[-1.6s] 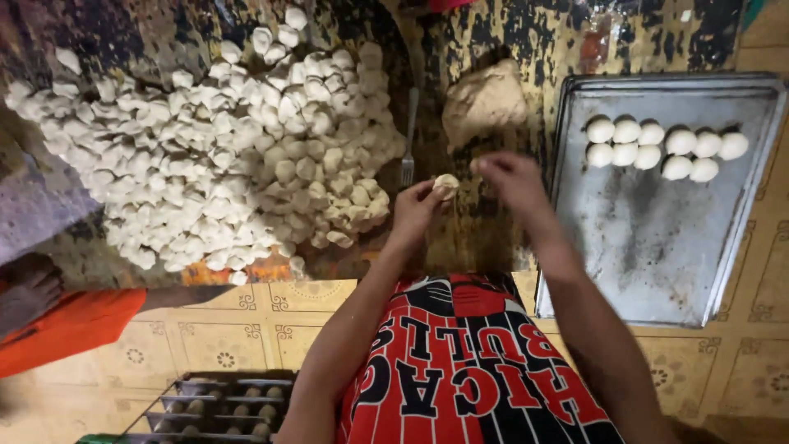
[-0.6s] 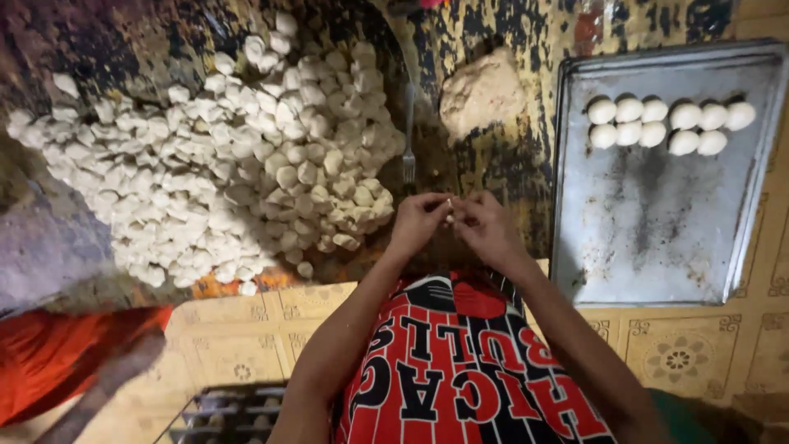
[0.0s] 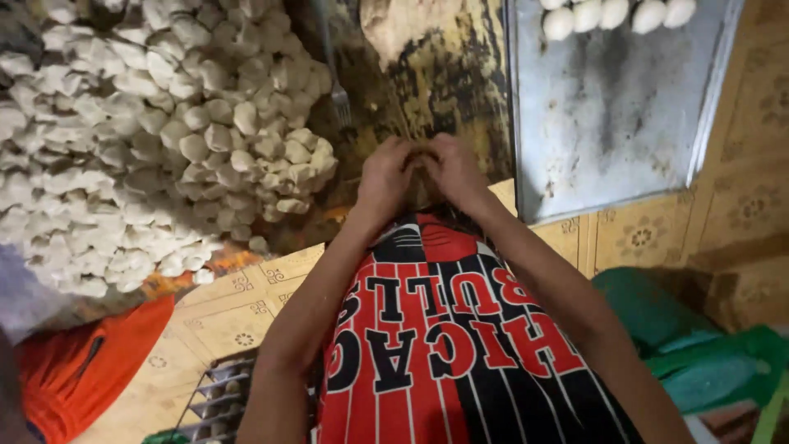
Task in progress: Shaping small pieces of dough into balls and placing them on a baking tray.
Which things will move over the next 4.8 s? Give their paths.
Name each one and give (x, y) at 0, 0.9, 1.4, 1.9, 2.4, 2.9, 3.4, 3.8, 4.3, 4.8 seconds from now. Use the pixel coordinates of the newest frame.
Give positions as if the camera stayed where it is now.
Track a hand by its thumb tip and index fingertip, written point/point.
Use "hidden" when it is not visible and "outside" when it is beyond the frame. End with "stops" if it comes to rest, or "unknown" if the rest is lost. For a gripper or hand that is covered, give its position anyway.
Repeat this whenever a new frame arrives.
small white dough ball: hidden hidden hidden (347, 137) (401, 166) (381, 120) (383, 139) (408, 144) (409, 151) (409, 157)
left hand: (418, 160)/(420, 146) (449, 162)/(452, 142) (356, 125)/(363, 104) (346, 145)/(339, 128) (406, 180)/(401, 159) (382, 131)/(379, 117) (390, 153)/(385, 129) (411, 155)/(412, 136) (409, 165)/(417, 150) (357, 154)/(356, 131)
right hand: (420, 155)/(417, 148) (702, 62)/(692, 49) (711, 44)/(706, 25) (457, 72)/(445, 57) (431, 11)/(436, 5) (383, 158)/(362, 125) (390, 156)/(384, 139) (412, 138)/(410, 132) (419, 158)/(412, 149) (410, 162)/(416, 154)

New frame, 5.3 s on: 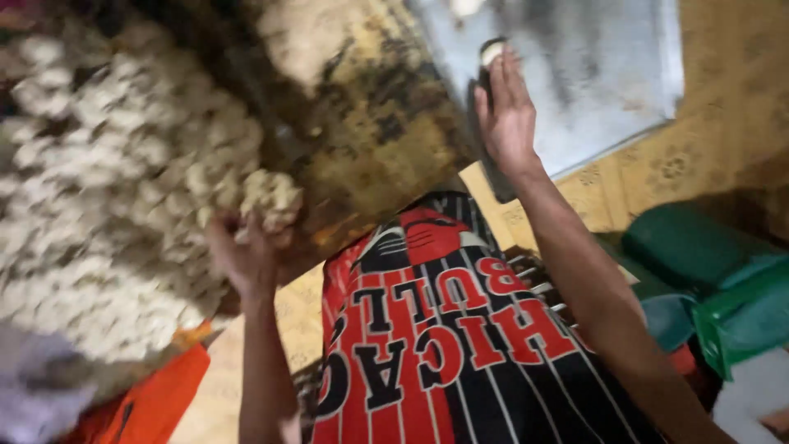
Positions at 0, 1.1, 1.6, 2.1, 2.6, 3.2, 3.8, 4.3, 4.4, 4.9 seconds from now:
small white dough ball: hidden (320, 169) (336, 163) (333, 173) (371, 173) (367, 173) (500, 69) (495, 83) stops
small white dough ball: hidden hidden hidden hidden hidden hidden (306, 190) (335, 208) (332, 217) (328, 177)
left hand: (249, 212)/(239, 218) (313, 186)/(307, 178) (325, 181)/(320, 165) (316, 190)/(313, 178) (354, 187)/(351, 175) (301, 206)/(296, 186) (307, 201)/(294, 198) (346, 216)/(345, 202) (339, 225)/(338, 214) (329, 179)/(331, 174)
right hand: (481, 87)/(495, 58) (292, 110)/(297, 108) (320, 195)/(307, 166) (324, 213)/(302, 199) (358, 181)/(358, 180) (357, 189)/(355, 172) (493, 98)/(512, 69) (350, 104)/(344, 95) (328, 66)/(315, 38) (316, 99)/(319, 94)

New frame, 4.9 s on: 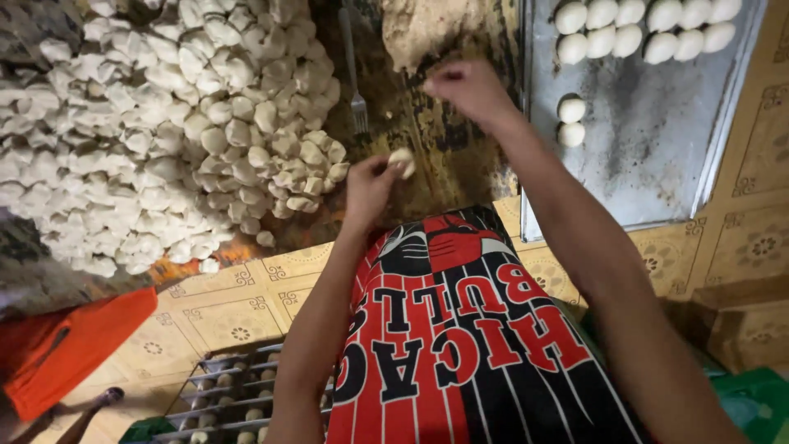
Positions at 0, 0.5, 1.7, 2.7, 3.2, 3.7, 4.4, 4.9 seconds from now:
small white dough ball: (402, 162) (410, 153) hidden (573, 92) (594, 110) stops
small white dough ball: hidden hidden hidden hidden (240, 147) (375, 207) (381, 154) (389, 171)
left hand: (404, 164)/(403, 160) (408, 169)/(408, 149) (426, 191)/(435, 169) (388, 196)/(392, 181) (256, 147)/(252, 143) (375, 215)/(372, 205) (375, 162)/(374, 149) (388, 176)/(389, 160)
right hand: (425, 87)/(426, 83) (412, 165)/(407, 146) (428, 178)/(429, 167) (555, 128)/(575, 103) (461, 121)/(454, 111) (440, 49)/(447, 47) (392, 183)/(376, 176) (390, 184)/(385, 170)

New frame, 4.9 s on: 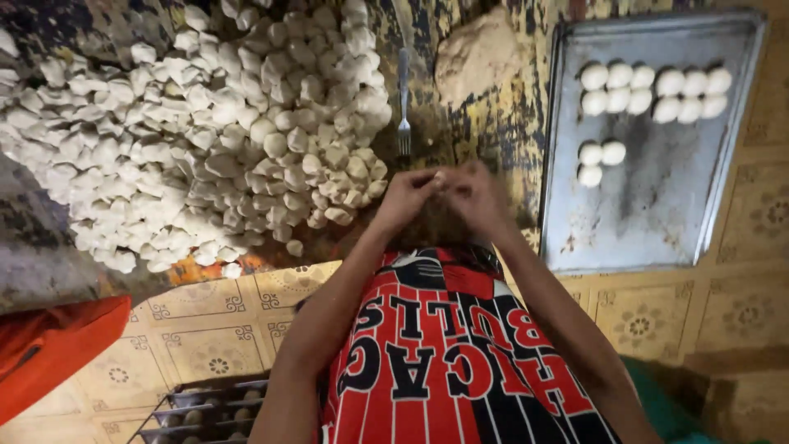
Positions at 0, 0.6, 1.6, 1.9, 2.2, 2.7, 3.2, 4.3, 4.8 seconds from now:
small white dough ball: (439, 179) (448, 192) (617, 179) (625, 168) (619, 172) stops
small white dough ball: hidden hidden hidden hidden hidden (387, 185) (456, 147) (460, 176) (462, 183)
left hand: (444, 179)/(445, 167) (453, 191)/(452, 185) (400, 185)/(399, 172) (370, 192)/(379, 181) (349, 186)/(357, 181) (400, 183)/(395, 173) (458, 156)/(457, 139) (468, 179)/(471, 160) (468, 192)/(474, 182)
right hand: (446, 187)/(442, 174) (460, 188)/(460, 181) (638, 183)/(644, 177) (628, 181)/(638, 168) (534, 127)/(533, 116) (512, 69)/(514, 69) (477, 164)/(475, 143) (473, 180)/(470, 173) (473, 191)/(470, 184)

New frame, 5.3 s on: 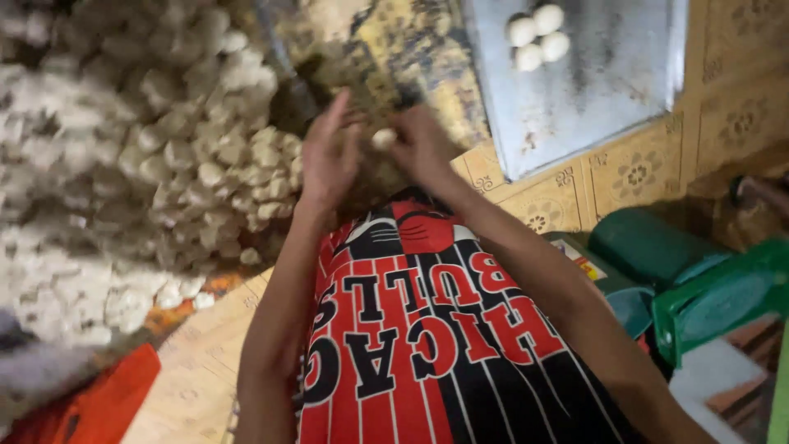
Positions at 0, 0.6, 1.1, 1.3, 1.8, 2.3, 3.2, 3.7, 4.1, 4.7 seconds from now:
small white dough ball: (383, 139) (556, 3) (564, 12) stops
small white dough ball: hidden hidden hidden (251, 136) (347, 156) (331, 108) (371, 131) (376, 137) (379, 142) (584, 29)
left hand: (357, 132)/(349, 96) (353, 155)/(352, 136) (233, 124)/(228, 110) (261, 141)/(246, 136) (354, 159)/(349, 148) (336, 111)/(336, 102) (379, 141)/(370, 115) (385, 145)/(383, 125) (356, 141)/(349, 108) (398, 162)/(399, 143)
right hand: (386, 141)/(388, 130) (552, 29)/(559, 7) (426, 94)/(413, 94) (400, 21)/(390, 25) outside (352, 136)/(333, 125) (379, 132)/(370, 118) (383, 136)/(381, 128) (385, 143)/(385, 131) (579, 50)/(596, 27)

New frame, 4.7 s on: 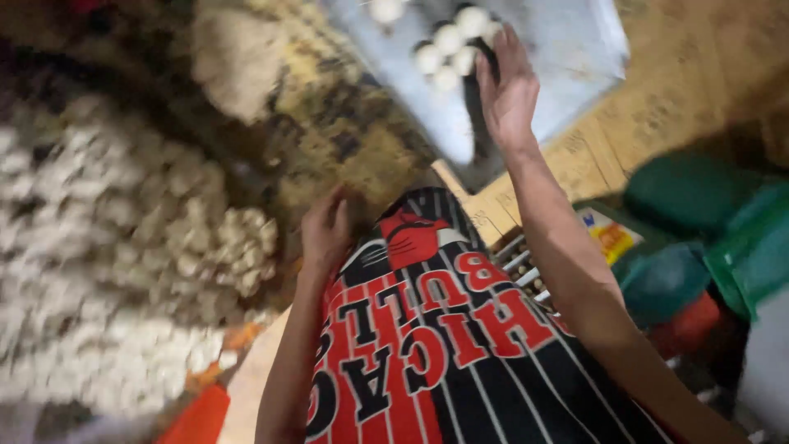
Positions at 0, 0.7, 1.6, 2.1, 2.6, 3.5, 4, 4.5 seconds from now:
small white dough ball: (492, 37) (479, 55) stops
small white dough ball: hidden (235, 208) (302, 172) (307, 192) (327, 181) (345, 182) outside outside
left hand: (344, 202)/(344, 183) (212, 232)/(201, 225) (288, 197)/(284, 178) (296, 214)/(286, 190) (319, 200)/(310, 179) (297, 199)/(278, 172) (337, 205)/(336, 191) (289, 238)/(272, 226)
right hand: (492, 59)/(500, 34) (314, 134)/(309, 132) (284, 173)/(292, 174) (292, 217)/(284, 201) (318, 193)/(313, 184) (337, 190)/(338, 176) outside (484, 78)/(472, 75)

